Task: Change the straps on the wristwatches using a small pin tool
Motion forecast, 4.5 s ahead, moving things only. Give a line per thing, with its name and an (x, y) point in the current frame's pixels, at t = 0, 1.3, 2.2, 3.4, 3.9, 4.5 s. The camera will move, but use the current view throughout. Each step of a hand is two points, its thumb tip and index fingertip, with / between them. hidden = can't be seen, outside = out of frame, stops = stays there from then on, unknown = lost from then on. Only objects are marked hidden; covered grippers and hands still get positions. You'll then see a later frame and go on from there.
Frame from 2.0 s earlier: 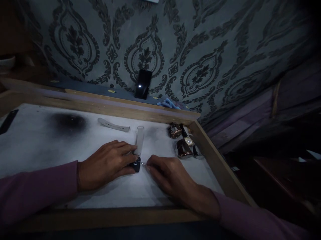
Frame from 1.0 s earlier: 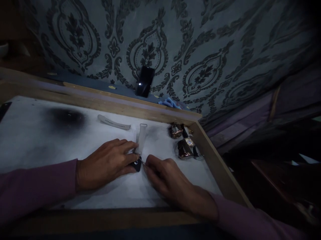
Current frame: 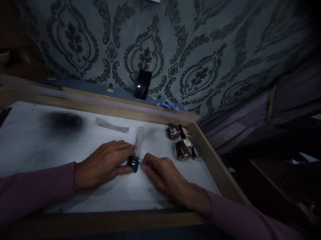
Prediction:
black smartwatch with grey strap: (133, 161) (134, 161) (136, 160) (138, 157) (139, 157) (141, 156)
small metal pin tool: (140, 163) (141, 162) (154, 146) (155, 144) (155, 142) (153, 139)
left hand: (134, 168)/(138, 156) (133, 167)/(138, 156) (132, 165)/(137, 162) (134, 164)/(149, 136) (136, 161)/(150, 138) (139, 161)/(155, 139)
right hand: (144, 165)/(144, 171) (144, 166)/(145, 171) (153, 145)/(155, 154) (158, 146)/(157, 148) (156, 141)/(162, 145) (151, 132)/(154, 138)

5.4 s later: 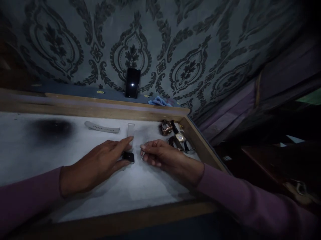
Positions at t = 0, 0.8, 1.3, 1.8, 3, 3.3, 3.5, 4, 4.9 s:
small metal pin tool: (143, 155) (135, 168) (140, 159) (146, 151) (137, 142) (136, 144) (136, 144) (136, 144) (139, 147)
left hand: (129, 161)/(137, 138) (128, 162)/(134, 140) (128, 163)/(133, 144) (130, 162)/(133, 148) (126, 164)/(132, 154) (127, 163)/(129, 156) (127, 163)/(128, 158) (128, 164)/(127, 158) (124, 163)/(126, 159)
right hand: (137, 145)/(143, 154) (136, 170)/(138, 178) (136, 157)/(142, 168) (139, 149)/(143, 157) (132, 138)/(134, 147) (132, 139)/(133, 149) (132, 139)/(133, 149) (132, 140)/(133, 149) (132, 151)/(138, 150)

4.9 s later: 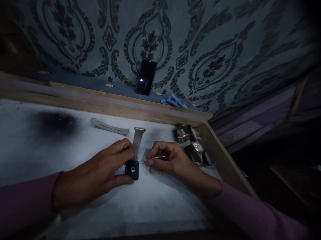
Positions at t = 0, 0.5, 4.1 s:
small metal pin tool: (152, 158) (152, 160) (143, 165)
left hand: (132, 175)/(134, 171) (133, 175)/(141, 172) unknown
right hand: (144, 162)/(150, 161) (146, 162)/(148, 161) (146, 165)/(144, 169)

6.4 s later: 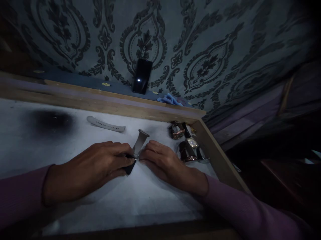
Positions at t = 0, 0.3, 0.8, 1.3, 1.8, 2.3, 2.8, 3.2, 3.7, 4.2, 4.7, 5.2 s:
black smartwatch with grey strap: (130, 165) (131, 164) (131, 164) (131, 164) (130, 162) (129, 162) (130, 161) (129, 161) (124, 154) (121, 148) (121, 147) (120, 145)
small metal pin tool: (140, 159) (141, 159) (139, 158) (141, 159) (141, 158) (146, 152) (145, 152) (147, 148) (152, 147) (146, 155) (142, 159) (138, 158)
left hand: (131, 169)/(138, 167) (129, 169)/(137, 164) (131, 170)/(133, 170) (130, 170)/(135, 167) (131, 169)/(130, 165) (130, 172)/(143, 151) (129, 170)/(147, 146) (128, 169)/(144, 147) (125, 161)/(136, 148) (123, 156)/(129, 156) (122, 155)/(124, 158) (121, 154)/(126, 155)
right hand: (142, 158)/(140, 164) (141, 158)/(139, 162) (142, 158)/(139, 163) (141, 159)/(138, 162) (142, 158)/(141, 162) (146, 152)/(147, 156) (144, 152)/(146, 154) (145, 147)/(148, 152) (151, 147)/(155, 148) (141, 155)/(146, 156) (141, 157)/(143, 162) (141, 161)/(141, 172)

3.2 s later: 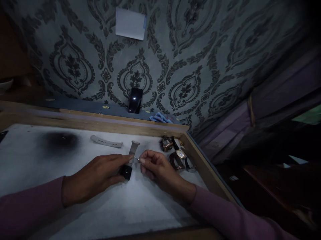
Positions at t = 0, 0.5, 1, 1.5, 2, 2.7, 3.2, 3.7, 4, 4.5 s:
black smartwatch with grey strap: (126, 171) (122, 165) (120, 160) stops
small metal pin tool: (140, 159) (144, 158) (140, 166) (138, 170) (134, 169) (128, 168) (128, 172) (129, 168) (130, 169) (132, 163)
left hand: (125, 179)/(138, 158) (123, 172)/(131, 160) (122, 167)/(126, 168) (120, 166)/(122, 169) (120, 166)/(124, 167) (117, 166)/(120, 169) (116, 167)/(120, 168) (117, 166)/(123, 166) stops
right hand: (138, 158)/(141, 163) (143, 158)/(147, 159) (136, 165)/(141, 167) (136, 168)/(138, 173) (137, 171)/(136, 182) (126, 166)/(130, 173) (126, 172)/(127, 178) (125, 164)/(131, 172) (125, 163)/(132, 172) (126, 162)/(132, 170)

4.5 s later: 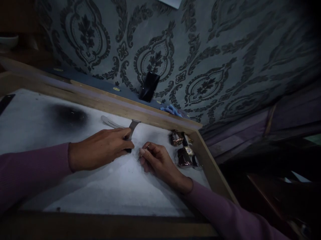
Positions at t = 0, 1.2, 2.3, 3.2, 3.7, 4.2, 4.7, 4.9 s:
black smartwatch with grey strap: (128, 145) (128, 146) (134, 153) (135, 154) stops
small metal pin tool: (144, 151) (149, 147) (153, 142) (148, 143) stops
left hand: (128, 151)/(132, 152) (126, 150)/(131, 149) (132, 160)/(143, 151) (132, 163)/(141, 149) (131, 162)/(141, 150) (133, 162)/(141, 151) (135, 164)/(142, 153) (134, 165)/(142, 154)
right hand: (139, 148)/(143, 157) (145, 143)/(148, 153) (150, 135)/(148, 146) (146, 135)/(145, 147) (145, 135)/(144, 146) (143, 136)/(143, 147) stops

